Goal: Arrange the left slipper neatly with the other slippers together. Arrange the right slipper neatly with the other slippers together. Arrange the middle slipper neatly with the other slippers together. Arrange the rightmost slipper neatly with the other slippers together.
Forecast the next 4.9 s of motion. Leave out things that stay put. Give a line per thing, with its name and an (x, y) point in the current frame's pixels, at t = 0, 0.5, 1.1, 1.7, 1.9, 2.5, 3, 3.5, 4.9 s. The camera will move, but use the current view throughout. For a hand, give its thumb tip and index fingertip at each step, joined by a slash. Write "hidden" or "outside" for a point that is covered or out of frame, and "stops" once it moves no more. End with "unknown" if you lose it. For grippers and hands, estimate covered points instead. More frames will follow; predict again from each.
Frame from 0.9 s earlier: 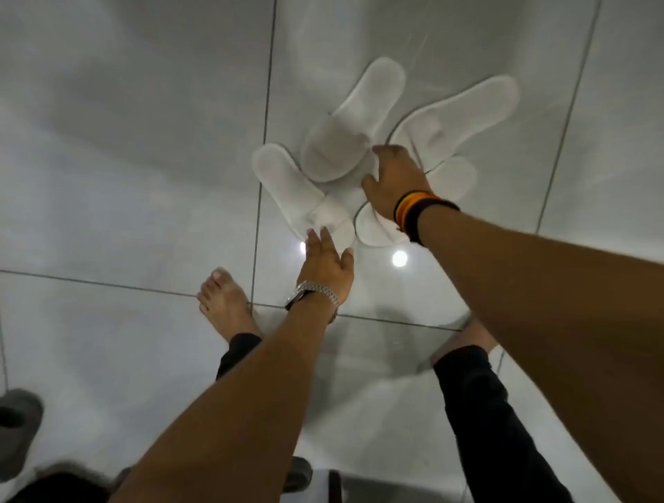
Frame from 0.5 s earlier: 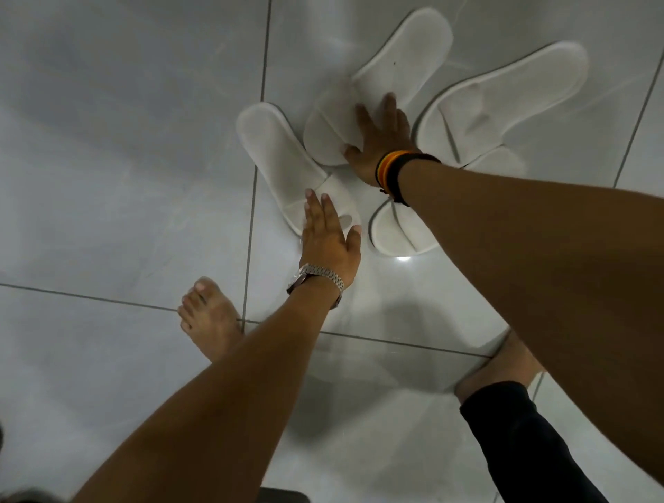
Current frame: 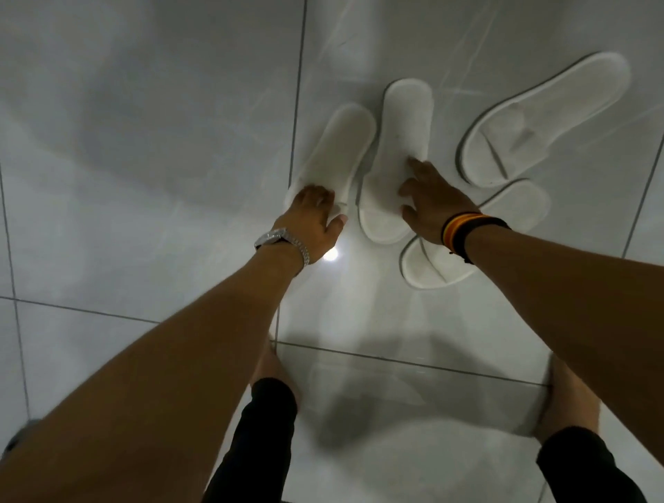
white slipper with creased strap: (332, 166) (312, 161) (312, 161) (312, 161) (312, 161) (312, 161) (298, 152) (211, 119) hidden
white slipper with dark speck: (396, 161) (376, 170) (376, 170) (376, 170) (376, 170) (376, 170) (353, 167) (266, 135) (291, 154)
white open-toe slipper: (542, 117) (542, 117) (542, 117) (527, 136) (536, 144) (569, 155) (569, 155) (569, 155) (583, 156)
white slipper: (475, 233) (475, 233) (475, 233) (585, 176) (613, 157) (628, 181) (628, 181) hidden outside
left hand: (339, 214)/(327, 189) (374, 241)/(360, 208) (529, 285)/(501, 248) (491, 208)/(485, 169) (530, 233)/(522, 191) (459, 208)/(447, 163) (304, 213)/(291, 177) (224, 179)/(207, 147) (597, 261)/(584, 220)
right hand: (401, 209)/(399, 189) (436, 201)/(438, 169) (521, 209)/(531, 166) (540, 242)/(553, 208) (585, 226)/(590, 191) (527, 229)/(534, 185) (349, 235)/(347, 197) (265, 202)/(264, 165) (621, 264)/(637, 221)

